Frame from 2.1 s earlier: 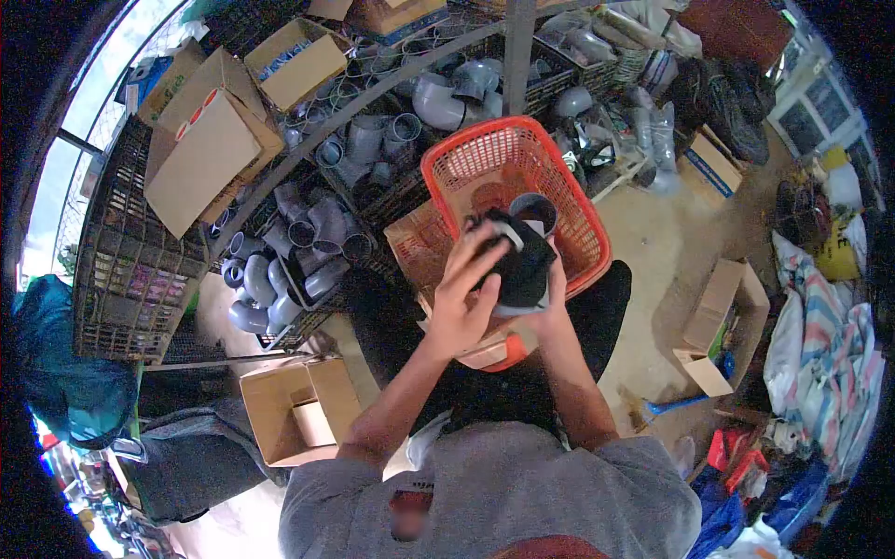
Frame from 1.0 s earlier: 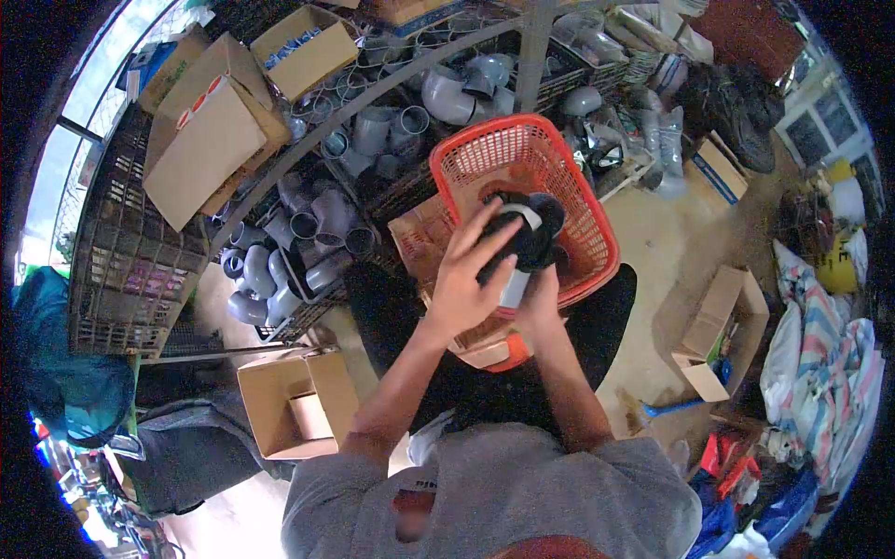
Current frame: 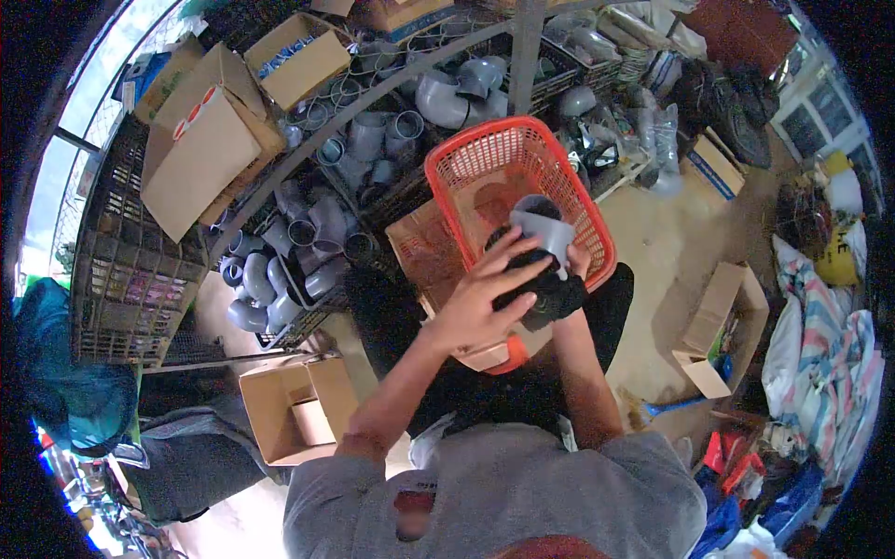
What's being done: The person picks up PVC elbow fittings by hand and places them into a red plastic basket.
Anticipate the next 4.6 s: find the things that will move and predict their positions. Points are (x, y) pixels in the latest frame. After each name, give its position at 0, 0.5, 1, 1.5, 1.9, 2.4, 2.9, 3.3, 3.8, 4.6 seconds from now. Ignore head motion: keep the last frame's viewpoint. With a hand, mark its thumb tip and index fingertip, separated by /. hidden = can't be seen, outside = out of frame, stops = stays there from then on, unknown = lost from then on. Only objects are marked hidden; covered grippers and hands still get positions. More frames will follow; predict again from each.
black cloth glove with pale cuff: (543, 286) (516, 293) (517, 295) (505, 260) (504, 269) (480, 285) (500, 241) (521, 194) (506, 204) (601, 238)
gray PVC coupling: (543, 242) (527, 257) (515, 256) (522, 247) (529, 242) (518, 252) (520, 258) (490, 252) (481, 265) (541, 278)
left hand: (524, 290)/(538, 249) (515, 300)/(529, 257) (496, 287)/(500, 248) (482, 269)/(477, 232) (481, 271)/(492, 226) (489, 298)/(488, 256) (544, 350)/(540, 268) (536, 312)/(525, 257) (511, 342)/(487, 266) (474, 377)/(526, 270)
right hand: (575, 245)/(532, 228) (541, 268)/(515, 261) (528, 264)/(506, 250) (545, 236)/(505, 234) (551, 241)/(514, 231) (545, 246)/(524, 237) (543, 255)/(534, 237) (553, 265)/(544, 217) (520, 277)/(528, 219) (548, 269)/(539, 237)

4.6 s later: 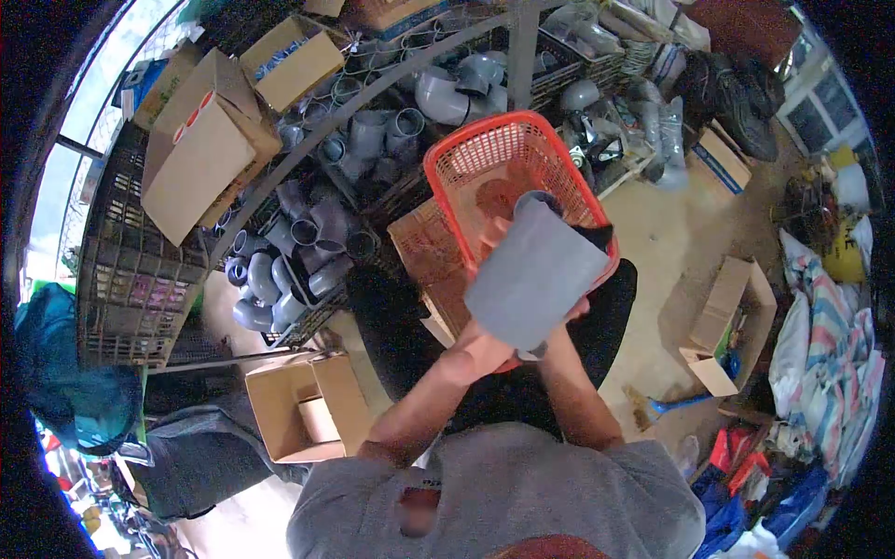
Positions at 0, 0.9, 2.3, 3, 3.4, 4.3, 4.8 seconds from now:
black cloth glove with pale cuff: (596, 236) hidden (458, 292) hidden hidden (458, 298) (498, 284)
gray PVC coupling: (536, 277) (545, 272) (531, 212) stops
blue-gray PVC elbow fitting: hidden hidden hidden (384, 170) (385, 175) (500, 255) (529, 291)
left hand: (462, 380)/(519, 270) (547, 392)/(559, 313) (444, 294)/(454, 277) (390, 187)/(388, 186) (389, 180)/(380, 170) (436, 264)/(434, 264) (518, 261)/(529, 240)
right hand: (544, 268)/(537, 235) (581, 295)/(533, 230) (545, 231)/(549, 204) (567, 266)/(563, 256) (556, 265)/(553, 256) (508, 248)/(524, 218) (551, 267)/(531, 248)

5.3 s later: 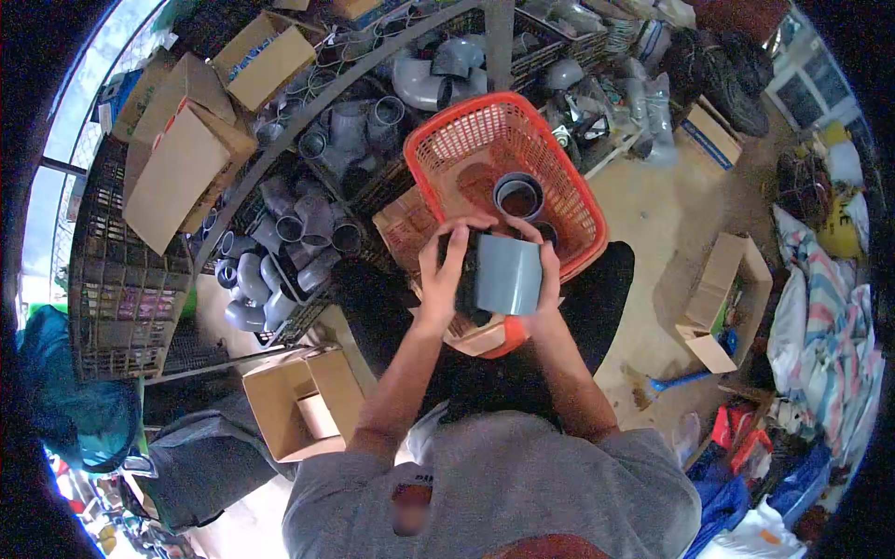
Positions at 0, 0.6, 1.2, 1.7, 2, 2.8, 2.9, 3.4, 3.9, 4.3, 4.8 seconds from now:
black cloth glove with pale cuff: (467, 273) (437, 295) (436, 281) (463, 272) (432, 280) (455, 259) (458, 247) (442, 271) (431, 257) (419, 251) (415, 273)
blue-gray PVC elbow fitting: (508, 274) (490, 286) (487, 293) (488, 286) (474, 258) (504, 263) (502, 263) (488, 266) (468, 273) (459, 270) (453, 288)
left hand: (463, 228)/(480, 224) (446, 246)/(469, 238) (447, 255)/(456, 234) (485, 241)/(485, 229) (439, 237)/(445, 221) (490, 288)/(486, 258) (499, 304)/(510, 276) (458, 258)/(448, 234) (436, 270)/(433, 224) (447, 262)/(442, 232) (435, 270)/(429, 245)
right hand: (547, 243)/(514, 225) (524, 272)/(503, 236) (516, 283)/(479, 237) (483, 242)/(475, 236) (517, 223)/(492, 222) (527, 224)/(504, 227) (508, 233)/(491, 231) (524, 238)/(509, 223) (479, 258)/(473, 253) (465, 265)/(472, 230) (457, 286)/(466, 252)

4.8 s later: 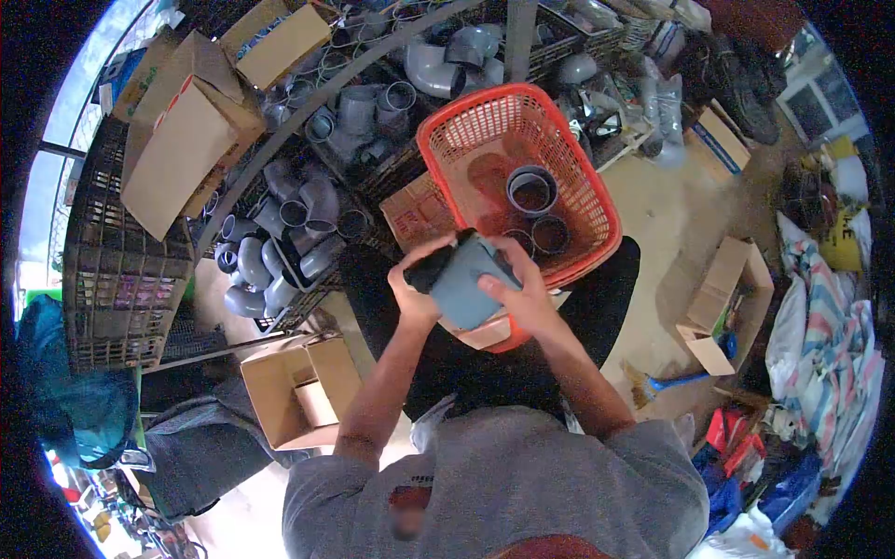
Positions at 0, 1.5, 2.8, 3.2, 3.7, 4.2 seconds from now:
black cloth glove with pale cuff: (431, 266) (426, 292) (431, 290) (427, 292) (369, 225) (374, 148)
blue-gray PVC elbow fitting: (471, 284) (523, 183) (528, 217) (504, 217) (489, 213) (487, 197)
left hand: (452, 264)/(446, 238) (428, 288)/(433, 278) (435, 287)/(440, 280) (431, 292)/(434, 281) (379, 212)/(369, 205) (384, 144)/(369, 154)
right hand: (477, 282)/(484, 246) (523, 204)/(530, 156) (537, 243)/(534, 191) (490, 214)/(476, 189) (496, 233)/(487, 202) (576, 270)/(570, 250)

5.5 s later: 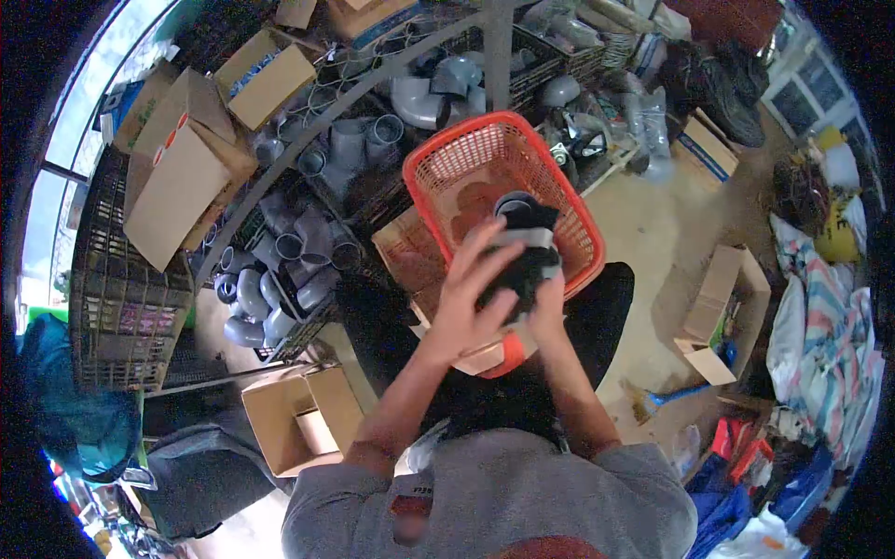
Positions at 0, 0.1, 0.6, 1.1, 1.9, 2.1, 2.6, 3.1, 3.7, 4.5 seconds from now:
black cloth glove with pale cuff: (520, 263) (497, 259) (485, 247) (485, 264) (484, 283) (527, 297) (508, 303) (431, 282) (406, 328) (349, 292)
blue-gray PVC elbow fitting: (538, 286) (524, 282) (498, 211) (504, 235) (514, 281) (508, 281) (495, 281) (481, 281) (438, 302) (455, 194)
left hand: (514, 290)/(518, 245) (492, 260)/(498, 227) (493, 280)/(487, 242) (513, 305)/(521, 277) (469, 271)/(489, 248) (517, 319)/(525, 286) (514, 295)/(506, 260) (434, 267)/(443, 244) (396, 305)/(406, 300) (367, 310)/(359, 298)
right hand: (531, 272)/(531, 238) (548, 266)/(536, 240) (532, 208)/(491, 206) (505, 252)/(483, 240) (508, 281)/(519, 232) (552, 258)/(533, 228) (508, 285)/(514, 245) (502, 289)/(516, 268) (451, 337)/(469, 316) (453, 205)/(473, 198)

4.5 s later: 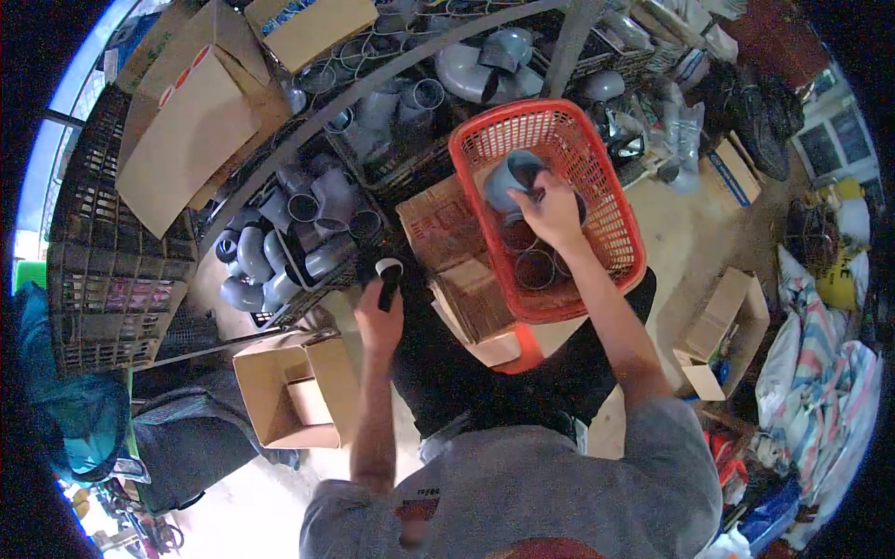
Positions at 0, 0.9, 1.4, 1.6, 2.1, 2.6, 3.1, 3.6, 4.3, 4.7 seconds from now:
black cloth glove with pale cuff: (380, 273) (498, 267) (604, 243) (606, 222) (623, 230) (590, 275) (576, 321) (589, 325) (591, 333) (567, 332)
blue-gray PVC elbow fitting: (424, 98) (424, 98) (433, 87) (428, 92) (428, 95) (486, 204) (552, 314) (557, 327) (563, 365) (539, 364)
left hand: (399, 295)/(391, 280) (479, 214)/(476, 204) (445, 108)/(448, 95) (439, 128)/(439, 110) (429, 98)/(416, 85) (470, 192)/(459, 190) (519, 250)/(510, 297) (534, 304)/(515, 344) (554, 335)/(526, 364) (537, 337)/(518, 366)
right hand: (514, 195)/(535, 191) (503, 288)/(502, 266) (619, 262)/(616, 256) (620, 237)/(618, 238) (659, 258)/(652, 246) (587, 315)/(589, 295) (576, 298)/(561, 274) (581, 273)/(551, 264) (605, 274)/(562, 264) (586, 295)/(555, 277)

